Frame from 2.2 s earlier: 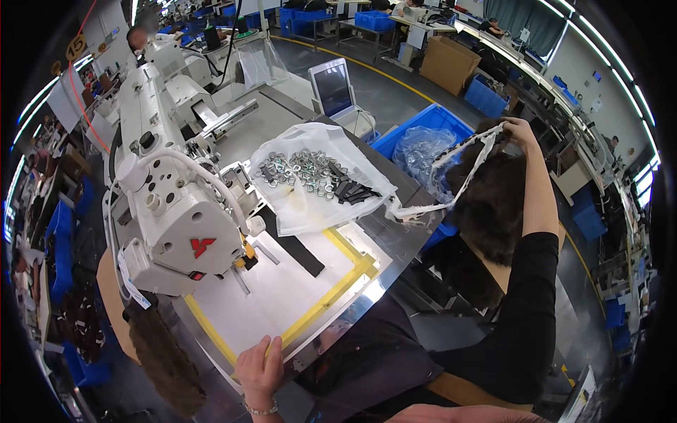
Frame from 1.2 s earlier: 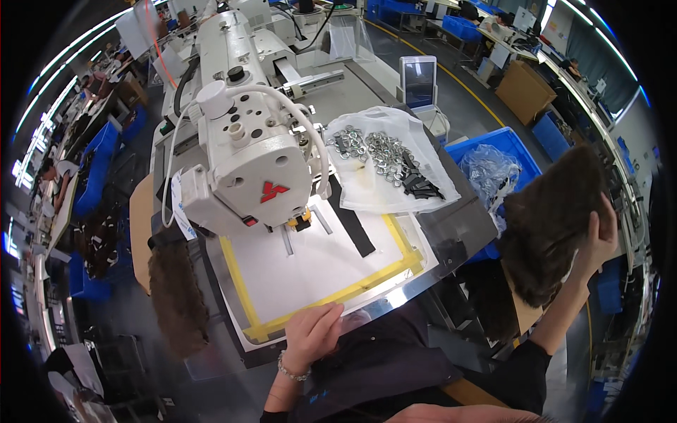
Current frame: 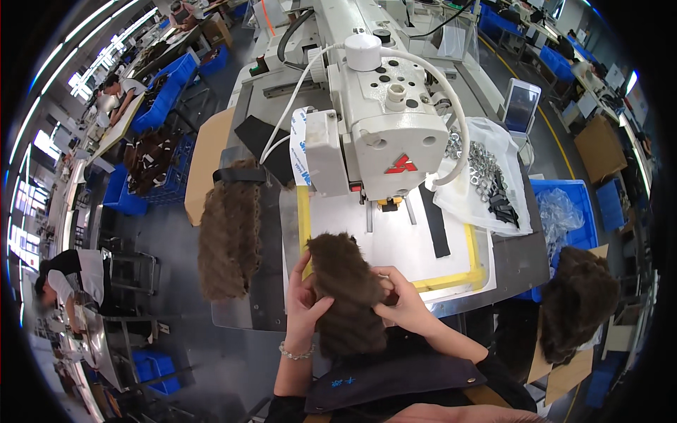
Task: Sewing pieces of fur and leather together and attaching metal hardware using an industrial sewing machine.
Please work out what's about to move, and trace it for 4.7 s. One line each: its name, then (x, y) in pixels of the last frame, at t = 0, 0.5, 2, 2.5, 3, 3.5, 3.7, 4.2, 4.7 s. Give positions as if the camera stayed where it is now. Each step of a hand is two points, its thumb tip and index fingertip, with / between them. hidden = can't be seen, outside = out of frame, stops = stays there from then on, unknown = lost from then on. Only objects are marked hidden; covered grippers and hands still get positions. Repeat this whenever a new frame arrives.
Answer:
brown fur panel: (346, 293) (339, 289) (270, 255) stops
brown fur panel: hidden (358, 239) (408, 317) (396, 309) (390, 288) (399, 277) stops
left hand: (330, 293)/(309, 251) (328, 296)/(318, 270) (389, 321)/(381, 323) (391, 301)/(379, 298) (362, 277)/(369, 268) (372, 248)/(386, 240) (374, 248)/(383, 240) (382, 256)/(382, 250) (383, 250)/(398, 229)
right hand: (376, 305)/(371, 273) (369, 287)/(365, 275) (422, 303)/(436, 270) (393, 310)/(416, 270) (407, 297)/(400, 273) (421, 263)/(416, 251) (420, 264)/(417, 250) (415, 266)/(408, 250) (410, 265)/(407, 256)

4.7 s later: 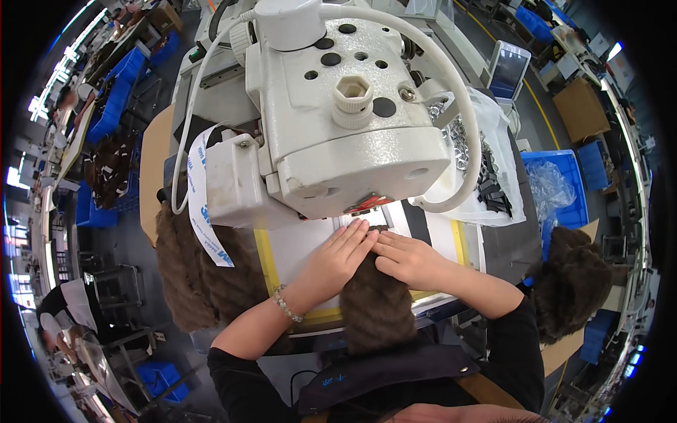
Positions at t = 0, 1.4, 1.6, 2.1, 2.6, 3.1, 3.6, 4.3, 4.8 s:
left hand: (357, 256)/(372, 230) (352, 260)/(365, 245) (349, 259)/(360, 242) (358, 262)/(368, 245) (359, 264)/(364, 243) (358, 264)/(365, 245) (348, 248)/(357, 232) (345, 239)/(354, 224) (345, 234)/(353, 221)
right hand: (389, 269)/(385, 261) (392, 260)/(380, 243) (392, 260)/(382, 246) (385, 262)/(379, 248) (388, 265)/(378, 249) (389, 265)/(381, 251) (383, 245)/(379, 235) (383, 233)/(376, 224) (383, 230)/(377, 223)

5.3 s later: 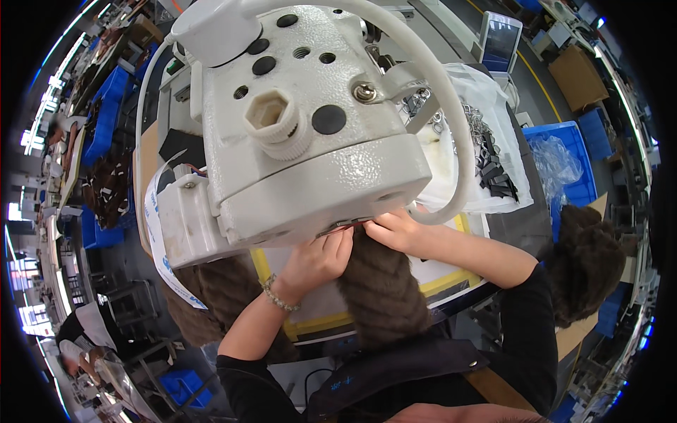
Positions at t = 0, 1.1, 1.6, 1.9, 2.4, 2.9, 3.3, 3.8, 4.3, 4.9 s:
left hand: (340, 237)/(346, 223) (333, 238)/(335, 229) (332, 241)/(332, 237) (333, 242)/(333, 240) (329, 243)/(333, 234) (330, 236)/(334, 229) (330, 235)/(333, 228) (329, 234)/(332, 226) (329, 234)/(332, 228) (329, 232)/(330, 237)
right hand: (376, 226)/(374, 222) (384, 224)/(379, 220) (384, 226)/(384, 223) (382, 227)/(384, 225) (383, 227)/(384, 226) (386, 228)/(387, 226) (384, 228)/(380, 225) (383, 228)/(371, 219) (383, 223)/(371, 211) (385, 219)/(376, 211)

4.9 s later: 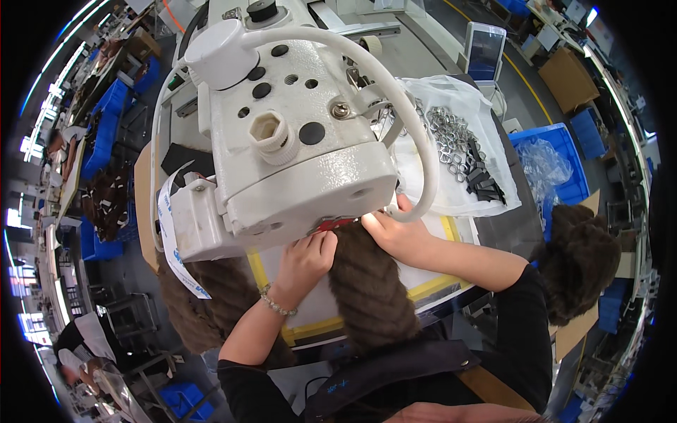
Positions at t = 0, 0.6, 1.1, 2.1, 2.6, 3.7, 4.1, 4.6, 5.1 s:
left hand: (324, 241)/(326, 245) (354, 250)/(369, 231) (354, 247)/(364, 231) (362, 297)/(373, 270) (374, 317)/(387, 297) (386, 321)/(388, 315) (383, 317)/(382, 312) stops
right hand: (378, 227)/(369, 219) (387, 268)/(368, 251) (381, 274)/(366, 257) (459, 175)/(464, 169) (452, 168)/(451, 163) (392, 321)/(394, 318) (465, 179)/(465, 173) (455, 152)/(449, 137) (446, 160)/(442, 149)

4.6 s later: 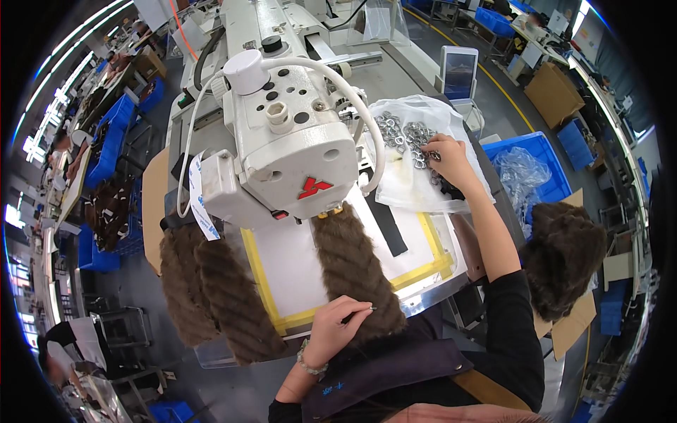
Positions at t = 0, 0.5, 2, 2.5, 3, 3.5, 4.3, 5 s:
silver metal ring: (373, 308) (371, 303) (348, 276) (345, 279) (346, 284) (342, 220) hidden hidden
small black leather tab: (435, 157) hidden (360, 290) (348, 292) (347, 281) (340, 215) hidden hidden
left hand: (369, 311)/(368, 306) (366, 307)/(364, 300) (343, 283)/(339, 272) (340, 287)/(335, 277) (342, 288)/(337, 282) (329, 290)/(326, 270) (342, 241)/(329, 215) (333, 247)/(328, 222)
right hand: (431, 161)/(425, 148) (421, 166)/(417, 157) (367, 306)/(370, 302) (356, 308)/(362, 307) (353, 289)/(356, 288) (350, 230)/(353, 227) (347, 231)/(343, 223) (346, 224)/(342, 219)

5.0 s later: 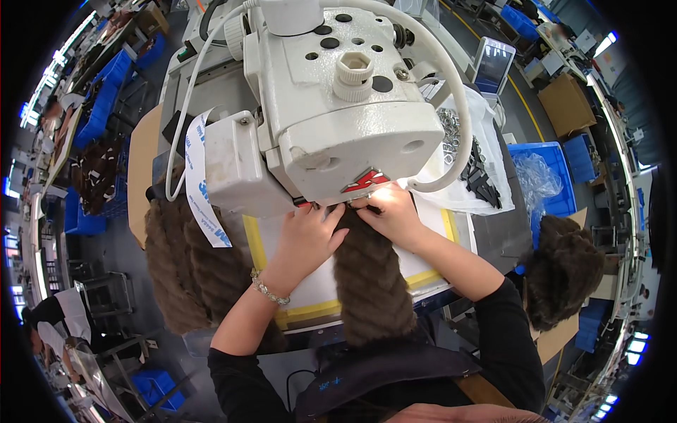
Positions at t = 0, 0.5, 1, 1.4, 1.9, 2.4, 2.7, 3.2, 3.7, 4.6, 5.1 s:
brown fur panel: (371, 275) (370, 274) (371, 275) (372, 274) (374, 276) (377, 275) (377, 277) (378, 278) (375, 280) (372, 271) (392, 318)
silver metal ring: hidden (350, 204) (351, 204) (350, 205) hidden hidden hidden hidden hidden (351, 205) (384, 305)
small black leather tab: hidden hidden hidden hidden hidden hidden hidden hidden hidden (350, 198) (383, 291)
left hand: (345, 233)/(342, 205) (348, 229)/(350, 192) (348, 225)/(346, 193) (346, 226)/(342, 194) (346, 225)/(339, 209) (341, 226)/(339, 206) (341, 228)/(337, 203) (331, 226)/(330, 197) (322, 223)/(325, 197) (354, 267)/(345, 234) (385, 329)/(370, 279)
right hand: (361, 209)/(358, 204) (361, 210)/(358, 204) (360, 205)/(356, 196) (357, 205)/(359, 199) (367, 229)/(356, 202) (360, 231)/(354, 202) (358, 230)/(354, 202) (348, 227)/(353, 200) (339, 234)/(347, 201) (402, 266)/(386, 242) (387, 309)/(386, 271)

